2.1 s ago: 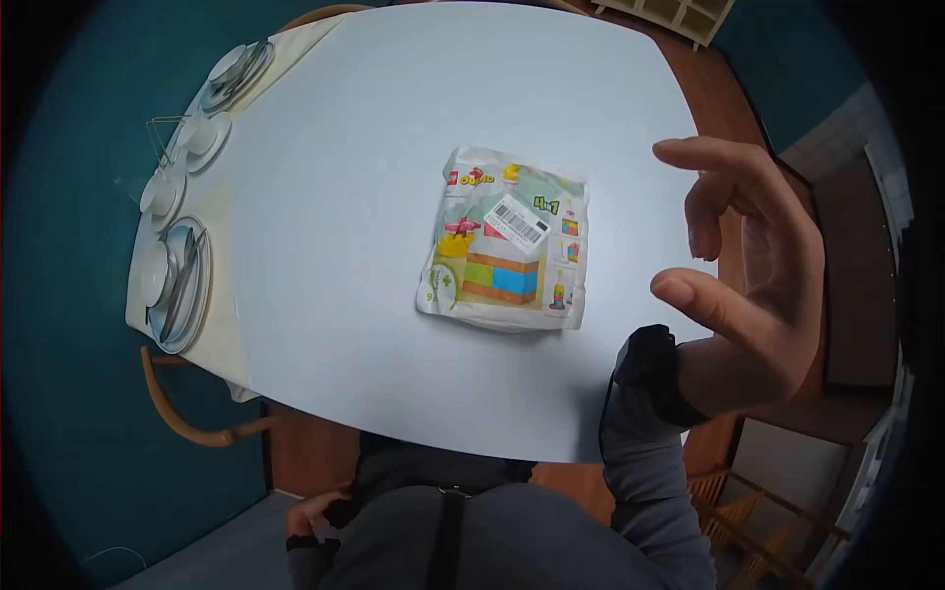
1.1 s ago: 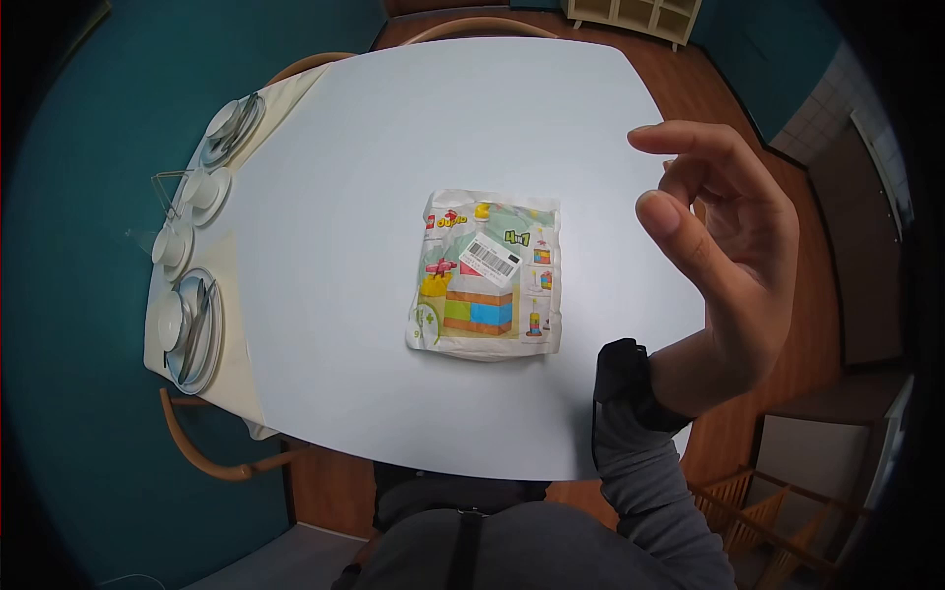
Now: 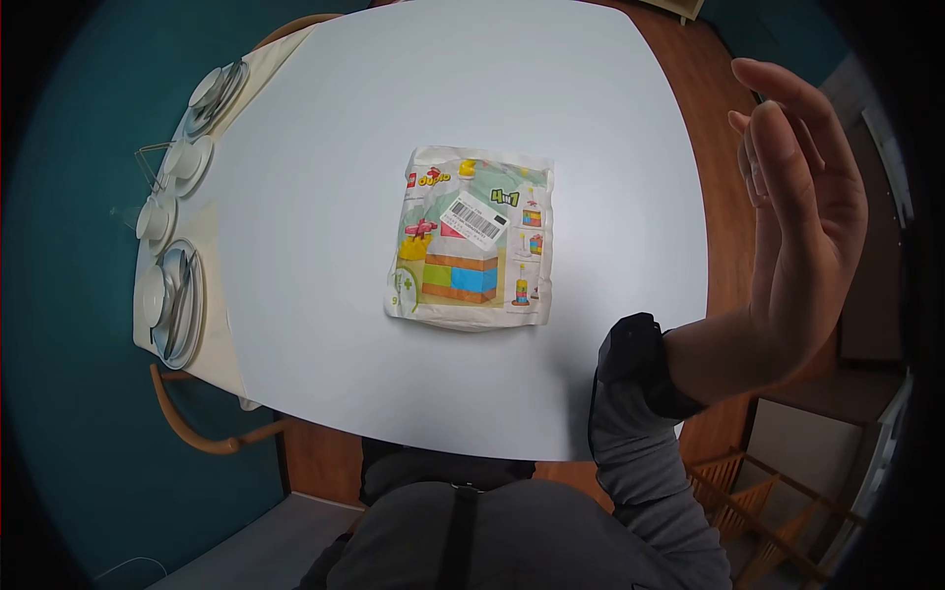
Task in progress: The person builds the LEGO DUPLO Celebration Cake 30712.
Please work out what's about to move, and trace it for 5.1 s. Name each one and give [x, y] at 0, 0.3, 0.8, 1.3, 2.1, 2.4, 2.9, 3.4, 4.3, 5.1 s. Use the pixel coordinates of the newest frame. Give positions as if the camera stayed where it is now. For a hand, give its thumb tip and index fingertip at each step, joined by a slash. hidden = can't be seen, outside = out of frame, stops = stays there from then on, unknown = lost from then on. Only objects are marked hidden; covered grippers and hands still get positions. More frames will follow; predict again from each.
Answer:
right hand: [765, 120]/[742, 66] [762, 102]/[745, 50] [772, 100]/[756, 47] [790, 102]/[768, 51] unknown

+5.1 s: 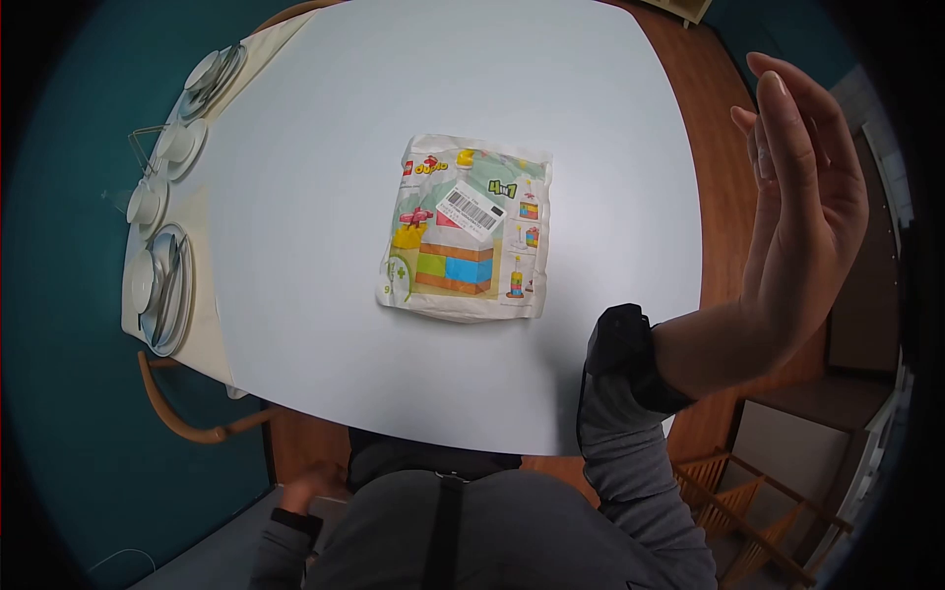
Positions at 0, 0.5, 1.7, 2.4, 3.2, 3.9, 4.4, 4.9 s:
LEGO DUPLO paper bag: [468, 229] [468, 229] [464, 237] [457, 251] [450, 264] [443, 267] [400, 306] [293, 342]
folded instruction leaflet: hidden hidden hidden hidden hidden [510, 182] [494, 187] [482, 204]
left hand: [348, 481]/[343, 475] [379, 177]/[386, 166] [390, 222]/[388, 211] [370, 262]/[389, 223] [343, 267]/[375, 236] [321, 267]/[363, 247] [283, 291]/[326, 270] [210, 360]/[227, 316]
right hand: [784, 108]/[767, 63] [810, 139]/[794, 91] [544, 279]/[545, 230] [538, 302]/[533, 249] [544, 304]/[533, 250] [544, 313]/[530, 256] [515, 389]/[507, 302] [390, 468]/[393, 366]

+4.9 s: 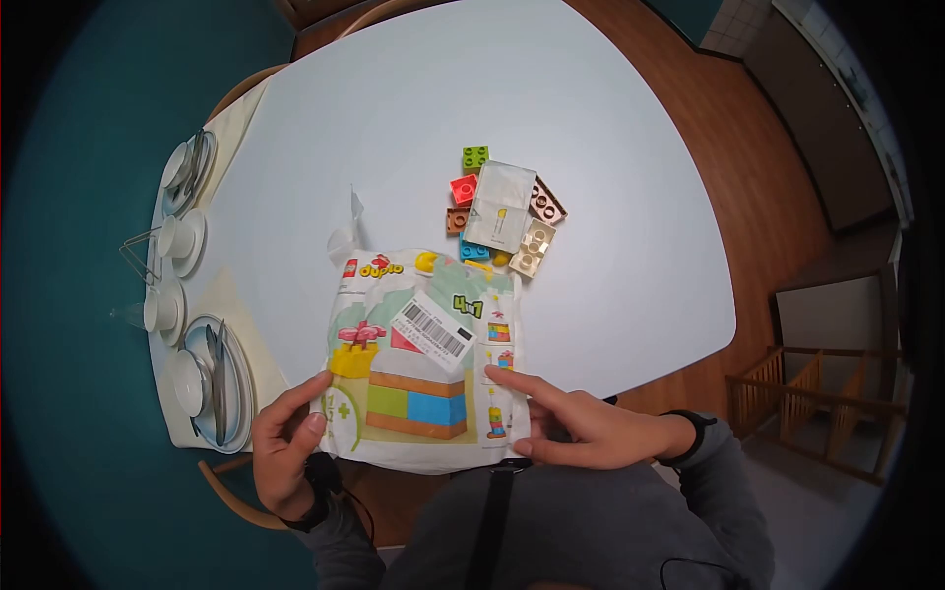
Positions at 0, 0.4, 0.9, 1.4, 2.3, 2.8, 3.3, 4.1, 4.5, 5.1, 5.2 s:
LEGO DUPLO paper bag: [421, 361] [338, 326] [335, 292] stops
folded instruction leaflet: [499, 205] [499, 205] [499, 205] [499, 205] [493, 178] [458, 176] [457, 167] [513, 175] [502, 136] [534, 147] [546, 140]
left hand: [320, 418]/[323, 373] [276, 403]/[247, 359] [258, 355]/[241, 329] [357, 252]/[335, 217] [501, 215]/[458, 144] [453, 171]/[452, 139] [368, 158]/[391, 150] [463, 167]/[446, 128] [404, 175]/[424, 132] [301, 163]/[383, 126] [314, 161]/[389, 125]
right hand: [520, 445]/[492, 361] [508, 436]/[477, 366] [522, 427]/[489, 379] [525, 201]/[525, 171] [493, 148]/[508, 150] [481, 215]/[481, 150] [507, 157]/[492, 136] [545, 129]/[539, 117] [628, 99]/[616, 81] [629, 100]/[618, 93] [636, 99]/[625, 92]

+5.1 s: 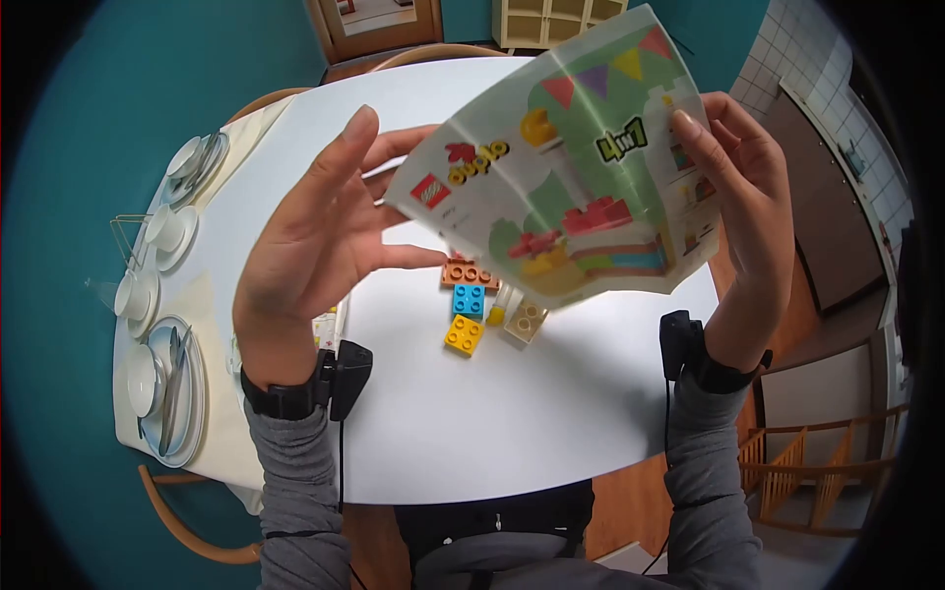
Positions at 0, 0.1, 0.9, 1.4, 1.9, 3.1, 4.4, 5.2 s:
folded instruction leaflet: [569, 177] [581, 171] [578, 212] [495, 379] [509, 382] [600, 382] [575, 409] [606, 402]
left hand: [332, 124]/[419, 126] [349, 122]/[425, 126] [390, 127]/[441, 177] [449, 501]/[426, 410] [419, 462]/[371, 414] [527, 436]/[516, 398] [403, 509]/[385, 471] [502, 463]/[542, 409]
right hand: [679, 117]/[663, 119] [685, 117]/[669, 119] [718, 196]/[719, 156] [651, 446]/[653, 446] [637, 423]/[647, 398] [690, 421]/[720, 386] [730, 422]/[720, 394] [706, 414]/[710, 387]

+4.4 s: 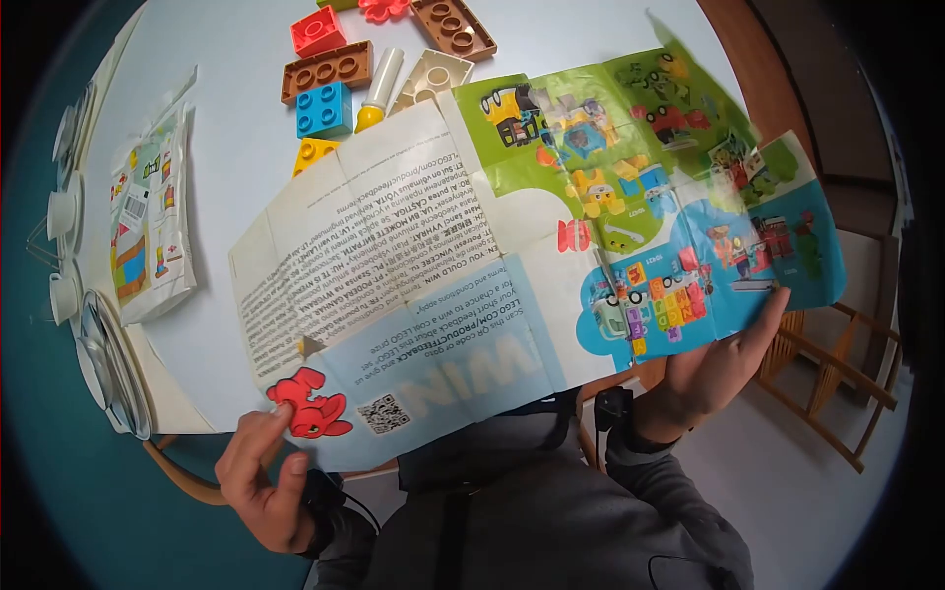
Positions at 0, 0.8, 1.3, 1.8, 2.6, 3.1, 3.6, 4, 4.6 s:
folded instruction leaflet: [532, 258] [579, 241] [434, 272] [410, 292] [361, 330] [355, 330] [378, 350] [393, 450] [475, 235]
left hand: [299, 451]/[269, 400] [380, 400]/[422, 300] [308, 419]/[314, 318] [307, 363]/[276, 328] [239, 407]/[220, 376] [264, 435]/[264, 421] [293, 456]/[300, 400] [167, 466]/[220, 395] [204, 450]/[256, 387]
right hand: [773, 297]/[757, 247] [752, 287]/[753, 239] [511, 423]/[499, 397] [476, 449]/[442, 430] [504, 397]/[546, 363] [489, 400]/[451, 377] [513, 408]/[481, 395] [556, 586]/outside [563, 61]/[539, 73]

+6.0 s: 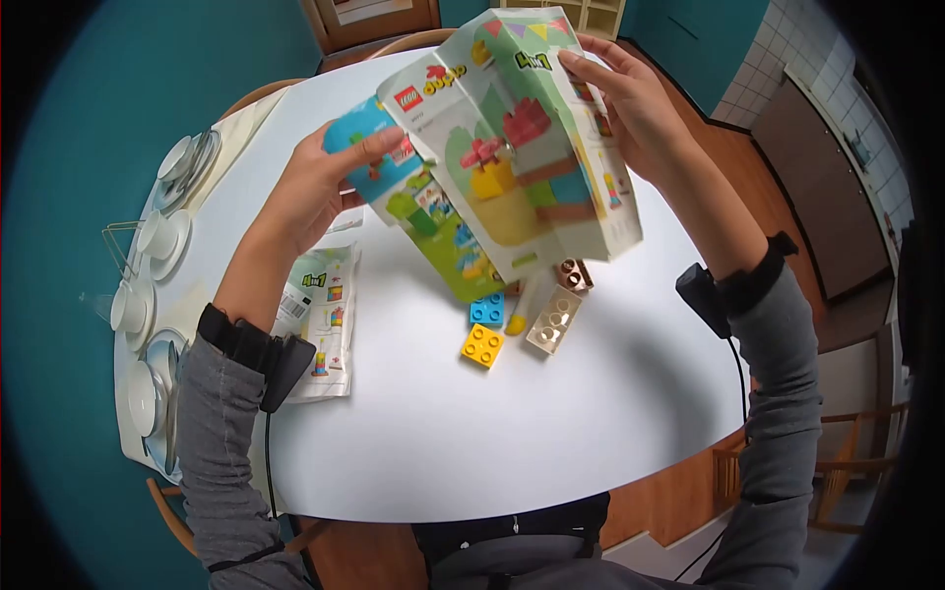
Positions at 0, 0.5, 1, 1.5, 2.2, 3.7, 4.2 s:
folded instruction leaflet: [495, 155] [475, 151] [472, 165] stops
cream rectangular brick: [554, 320] [554, 320] [554, 320] [554, 320] [554, 320] [554, 320] [558, 294]
blue square brick: [487, 310] [487, 310] [487, 310] [487, 310] [487, 310] hidden [459, 337]
left hand: [400, 131]/[389, 132] [406, 114]/[386, 115] [420, 132]/[369, 107] [470, 196]/[431, 144] [499, 264]/[499, 218] [450, 374]/[476, 346] [434, 373]/[460, 345]
right hand: [559, 49]/[553, 41] [503, 77]/[531, 65] [512, 113]/[544, 78] [507, 178]/[518, 134] [516, 281]/[501, 233] [576, 396]/[560, 375] [575, 367]/[570, 337]

